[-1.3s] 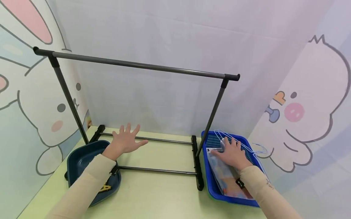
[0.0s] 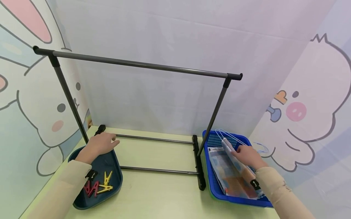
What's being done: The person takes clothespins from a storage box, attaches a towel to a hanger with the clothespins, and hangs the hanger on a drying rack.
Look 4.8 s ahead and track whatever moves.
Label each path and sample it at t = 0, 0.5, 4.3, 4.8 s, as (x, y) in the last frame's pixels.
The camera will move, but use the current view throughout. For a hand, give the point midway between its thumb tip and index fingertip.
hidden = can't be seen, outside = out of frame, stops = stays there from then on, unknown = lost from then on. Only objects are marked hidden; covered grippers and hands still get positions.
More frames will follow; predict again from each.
light blue wire hanger: (250, 148) (250, 148) (256, 157) hidden
yellow clothespin: (108, 178) (108, 178) (102, 182) (100, 180)
left hand: (115, 144) (105, 149) (108, 178) unknown
right hand: (235, 157) (244, 160) (265, 163) unknown

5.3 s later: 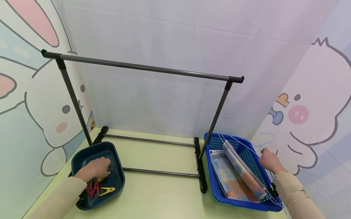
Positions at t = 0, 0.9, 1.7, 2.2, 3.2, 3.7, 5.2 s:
light blue wire hanger: hidden (255, 153) (253, 151) (254, 150) (257, 148) (260, 145) (276, 141)
yellow clothespin: (101, 179) (106, 160) (110, 154) (114, 152) (117, 152) (119, 150) (125, 151)
left hand: (106, 175) (105, 164) (110, 160) (115, 157) (117, 157) (119, 155) (125, 155)

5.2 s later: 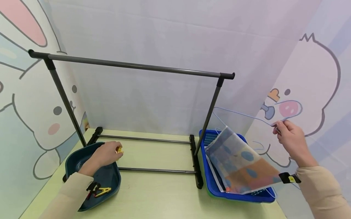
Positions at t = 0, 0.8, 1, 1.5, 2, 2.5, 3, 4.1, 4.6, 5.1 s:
light blue wire hanger: (267, 135) (273, 129) (274, 125) (274, 121) (262, 120) (248, 117) (236, 115) (212, 119) (209, 119) (209, 116)
pastel patterned towel: (240, 163) (246, 162) (248, 160) (246, 157) (237, 158) (231, 158) (230, 159) (222, 160) (221, 160) (219, 159)
yellow clothespin: (120, 150) (125, 149) (127, 148) (132, 146) (137, 144) (146, 145) (157, 145) (179, 134) (180, 132) (181, 130)
left hand: (120, 154) (126, 153) (128, 152) (133, 151) (138, 148) (148, 148) (159, 148) (179, 135) (181, 134) (181, 131)
right hand: (279, 126) (286, 119) (286, 114) (286, 108) (275, 108) (254, 105) (243, 105) (214, 110) (210, 108) (210, 105)

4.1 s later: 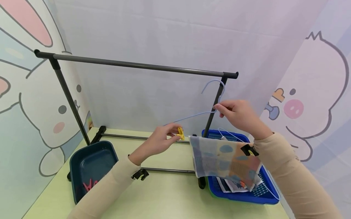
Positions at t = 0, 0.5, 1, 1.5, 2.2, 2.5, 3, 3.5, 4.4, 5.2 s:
light blue wire hanger: (214, 119) (212, 118) (212, 116) (208, 116) (205, 117) (206, 117) (200, 116) (193, 122) (190, 122) (189, 122)
pastel patterned towel: (225, 160) (224, 160) (222, 159) (216, 159) (214, 159) (211, 159) (201, 158) (195, 160) stops
yellow clothespin: (181, 133) (183, 132) (183, 129) (182, 130) (181, 132) (180, 131) (173, 128) (166, 132) (163, 135) (162, 137)
left hand: (182, 135) (184, 134) (184, 131) (182, 131) (183, 132) (183, 130) (176, 126) (169, 130) (165, 136) (164, 138)
right hand: (216, 109) (213, 108) (213, 105) (210, 105) (208, 106) (209, 107) (205, 110) (198, 116) (193, 115) (192, 114)

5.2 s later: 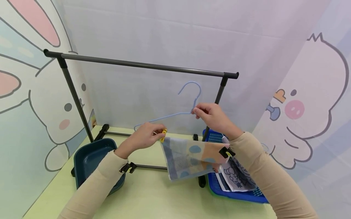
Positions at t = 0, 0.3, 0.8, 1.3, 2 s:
pastel patterned towel: (194, 158) (190, 157) (183, 152) (183, 155) (186, 154)
yellow clothespin: (163, 135) (159, 133) (155, 126) (155, 126) (159, 126)
left hand: (166, 136) (162, 133) (156, 127) (153, 124) (134, 141)

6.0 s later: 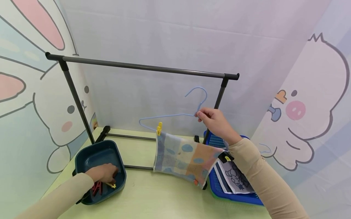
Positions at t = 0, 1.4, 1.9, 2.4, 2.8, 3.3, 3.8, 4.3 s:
yellow clothespin: (111, 185) hidden hidden hidden (106, 177) (116, 155) (129, 149) (145, 147)

